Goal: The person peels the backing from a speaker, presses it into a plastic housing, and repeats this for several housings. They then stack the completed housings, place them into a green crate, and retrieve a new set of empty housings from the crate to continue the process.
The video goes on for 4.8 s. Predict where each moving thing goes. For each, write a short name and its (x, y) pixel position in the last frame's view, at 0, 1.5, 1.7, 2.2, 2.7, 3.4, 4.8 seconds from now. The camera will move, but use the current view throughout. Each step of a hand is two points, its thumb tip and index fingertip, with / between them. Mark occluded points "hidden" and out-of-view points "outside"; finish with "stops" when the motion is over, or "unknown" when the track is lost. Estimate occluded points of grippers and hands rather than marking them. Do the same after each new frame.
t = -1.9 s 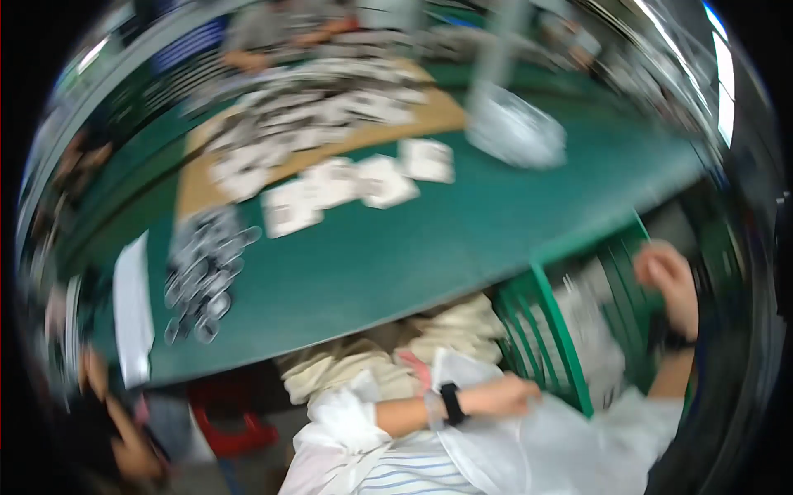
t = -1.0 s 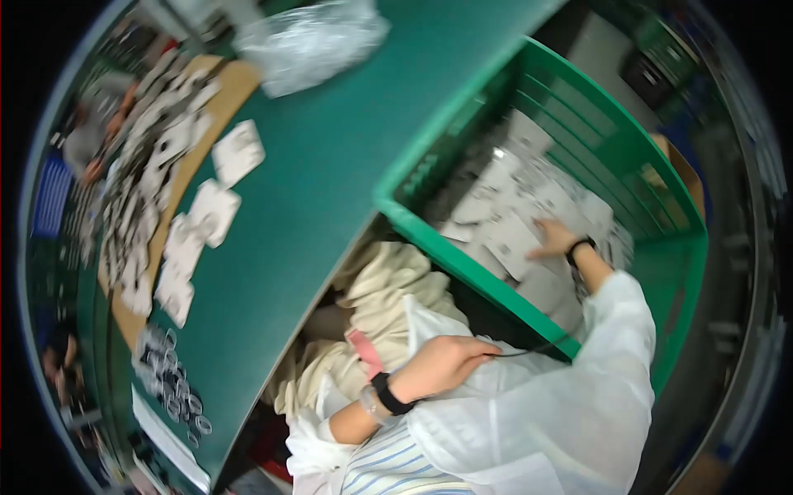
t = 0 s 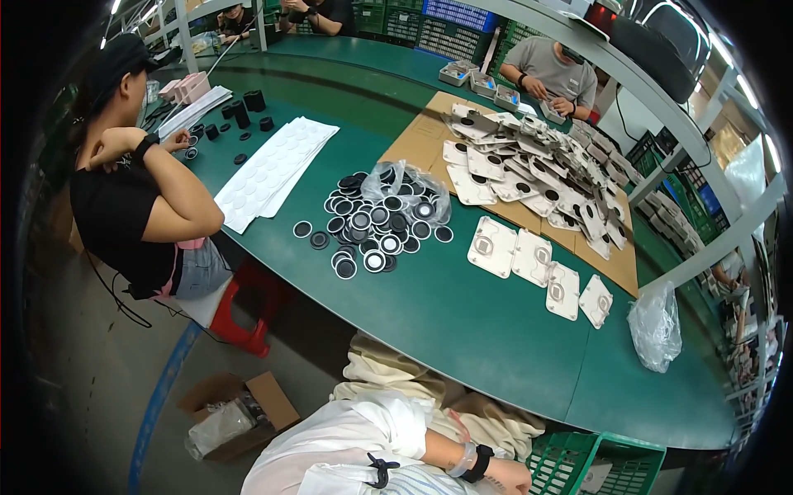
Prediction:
white plastic housing: hidden (528, 300) (534, 302) (504, 286) (465, 282) stops
white plastic housing: hidden (547, 329) (552, 322) (529, 311) (480, 304) (505, 294) (489, 311)
white plastic housing: hidden hidden hidden hidden (530, 328) (571, 317) (547, 336)
white plastic housing: hidden (479, 357) (486, 349) (483, 354) (505, 346) (543, 327) (612, 357)
white plastic housing: hidden (514, 374) (518, 368) (520, 371) (530, 368) (557, 354) (619, 342)
left hand: outside (464, 283)/(458, 263) (463, 279)/(457, 264) (464, 282)/(462, 258) (436, 291)/(445, 254) (509, 322)/(503, 293) (517, 374)/(535, 345)
right hand: outside (540, 352)/(533, 336) (545, 346)/(537, 332) (540, 348)/(537, 331) (552, 348)/(557, 332) (586, 340)/(593, 325) (630, 361)/(632, 353)

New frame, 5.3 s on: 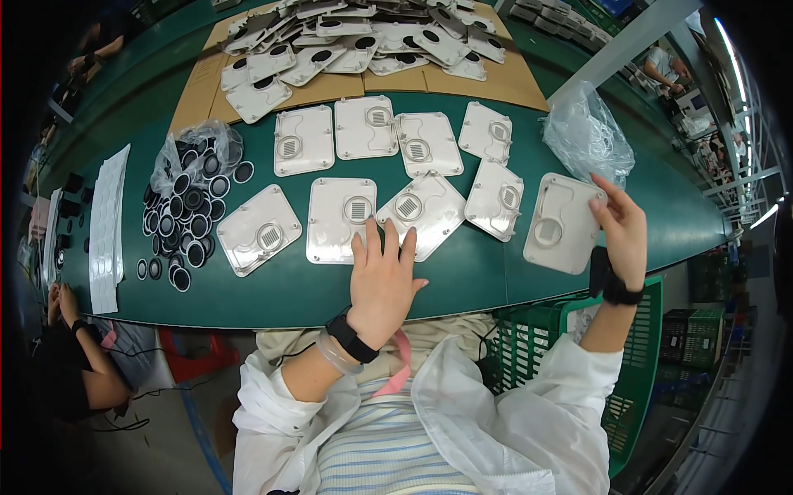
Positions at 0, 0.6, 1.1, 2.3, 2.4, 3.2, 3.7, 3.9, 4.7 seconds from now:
white plastic housing: (259, 230) (259, 230) (271, 215) (285, 213) stops
white plastic housing: (564, 223) (540, 228) (525, 204) stops
handful of black round speakers: hidden hidden hidden (159, 227) (158, 229) (138, 243) (379, 239) (395, 243) (390, 261)
black round speaker: hidden hidden hidden hidden hidden hidden hidden (415, 237) (411, 216)
left hand: (421, 281)/(412, 233) (365, 296)/(356, 250) (348, 247)/(332, 203) (176, 235)/(165, 208) (173, 235)/(162, 210) (139, 234)/(143, 219) (383, 230)/(396, 215) (372, 218)/(408, 216) (405, 240)/(409, 238)
right hand: (592, 202)/(591, 179) (515, 246)/(498, 203) (493, 224)/(481, 186) (500, 222)/(490, 189) (500, 223)/(490, 190) (501, 219)/(491, 187) (419, 235)/(417, 231) (430, 234)/(430, 233) (434, 218)/(432, 217)

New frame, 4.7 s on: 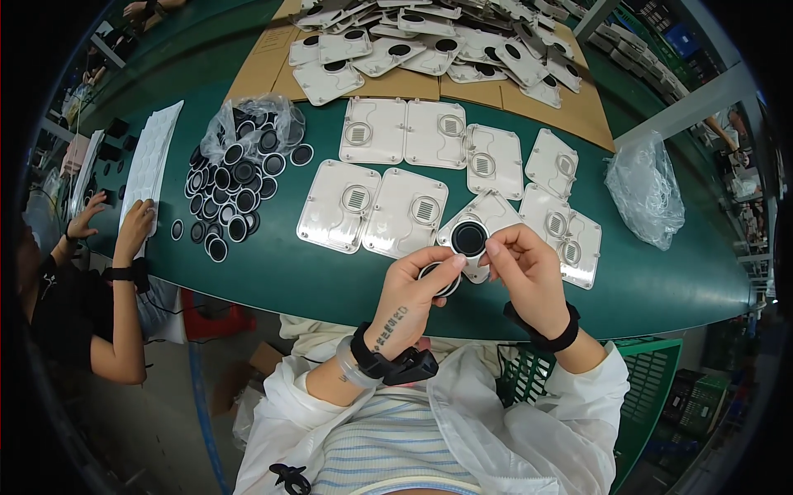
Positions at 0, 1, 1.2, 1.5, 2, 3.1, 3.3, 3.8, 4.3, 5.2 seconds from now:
handful of black round speakers: (439, 278) (428, 284) (428, 284) (429, 284) (426, 280) (433, 284) (432, 284) (435, 288) (440, 302) hidden
black round speaker: (468, 239) (454, 259) (453, 258) (452, 258) (450, 257) (458, 245) (460, 247) (469, 258) (473, 274) (463, 251)
left hand: (458, 262)/(461, 259) (453, 274)/(453, 269) (453, 274)/(451, 267) (452, 276)/(450, 268) (446, 272)/(445, 268) (452, 266)/(449, 263) (451, 267)/(448, 264) (457, 275)/(452, 271) (456, 282)/(463, 286) (437, 325)/(448, 288)
right hand: (491, 246)/(489, 244) (475, 272)/(474, 261) (474, 273)/(473, 262) (473, 274)/(473, 261) (470, 279)/(467, 264) (472, 271)/(476, 260) (476, 269)/(481, 259) (478, 266)/(483, 246) (495, 296)/(497, 284) (474, 252)/(477, 245)

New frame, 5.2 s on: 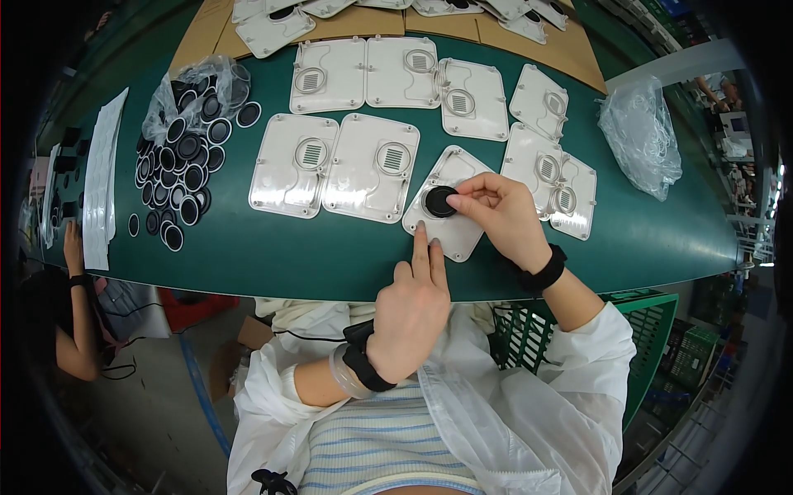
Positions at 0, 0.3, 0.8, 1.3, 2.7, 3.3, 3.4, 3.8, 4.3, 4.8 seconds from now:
handful of black round speakers: hidden hidden hidden hidden hidden hidden hidden (416, 251) (430, 261) (434, 249)
black round speaker: hidden hidden hidden hidden hidden hidden hidden hidden (435, 248) (444, 234)
left hand: (419, 287)/(428, 246) (418, 288)/(428, 245) (419, 288)/(428, 245) (421, 286)/(429, 243) (417, 255)/(416, 248) (409, 260)/(416, 239) (409, 257)/(420, 234) (405, 201)/(434, 218) (401, 188)/(451, 242) (464, 224)/(472, 235)
right hand: (455, 202)/(457, 194) (452, 203)/(454, 196) (450, 203)/(454, 197) (446, 209)/(456, 200) (443, 197)/(458, 178) (441, 208)/(458, 179) (441, 209)/(459, 176) (460, 222)/(465, 203) (459, 256)/(458, 242) (466, 223)/(466, 219)

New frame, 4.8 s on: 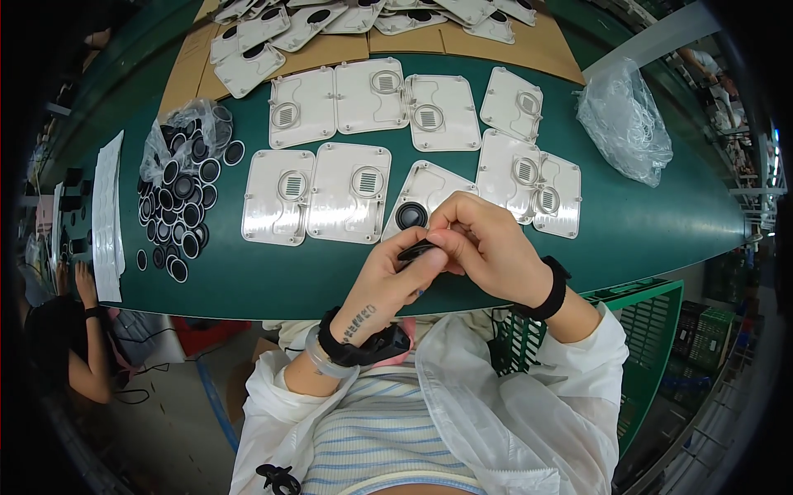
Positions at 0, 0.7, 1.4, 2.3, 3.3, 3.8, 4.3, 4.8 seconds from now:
handful of black round speakers: (409, 265) (404, 276) (380, 256) (387, 262) (391, 260) (397, 264) (393, 271) (390, 289)
black round speaker: (418, 250) (434, 214) (410, 224) (412, 232) (407, 227) (422, 237) (435, 246) (427, 249)
left hand: (434, 239)/(447, 247) (422, 240)/(432, 235) (411, 242)/(406, 242) (417, 250)/(414, 244) (411, 242)/(407, 234) (420, 250)/(415, 243) (418, 258)/(418, 260) (410, 259)/(419, 256)
right hand: (438, 237)/(438, 233) (452, 209)/(461, 202) (434, 245)/(428, 230) (438, 242)/(431, 228) (436, 244)/(430, 230) (439, 242)/(435, 231) (453, 242)/(464, 232) (465, 272)/(468, 252)

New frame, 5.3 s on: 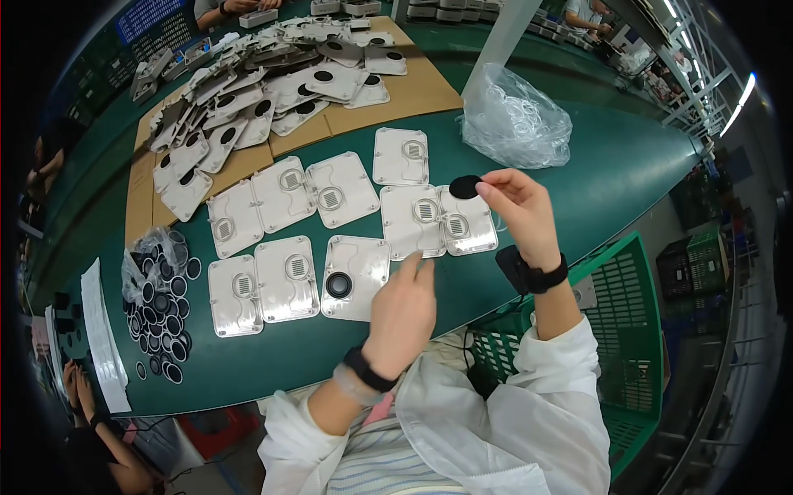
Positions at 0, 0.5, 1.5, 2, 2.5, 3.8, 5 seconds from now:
black round speaker: (466, 187) (465, 217) (459, 225) (459, 226) (460, 228) hidden hidden
black round speaker: hidden hidden hidden hidden hidden (407, 221) (392, 245)
left hand: (425, 289)/(426, 261) (435, 289)/(438, 250) (448, 284)/(451, 251) (451, 282)/(451, 252) (456, 267)/(453, 258) (398, 246)/(398, 241) (400, 261)/(396, 257)
right hand: (481, 190)/(482, 184) (470, 212)/(473, 211) (464, 221)/(469, 220) (461, 235)/(476, 214) (466, 223)/(479, 214) (417, 227)/(420, 220) (412, 249)/(408, 243)

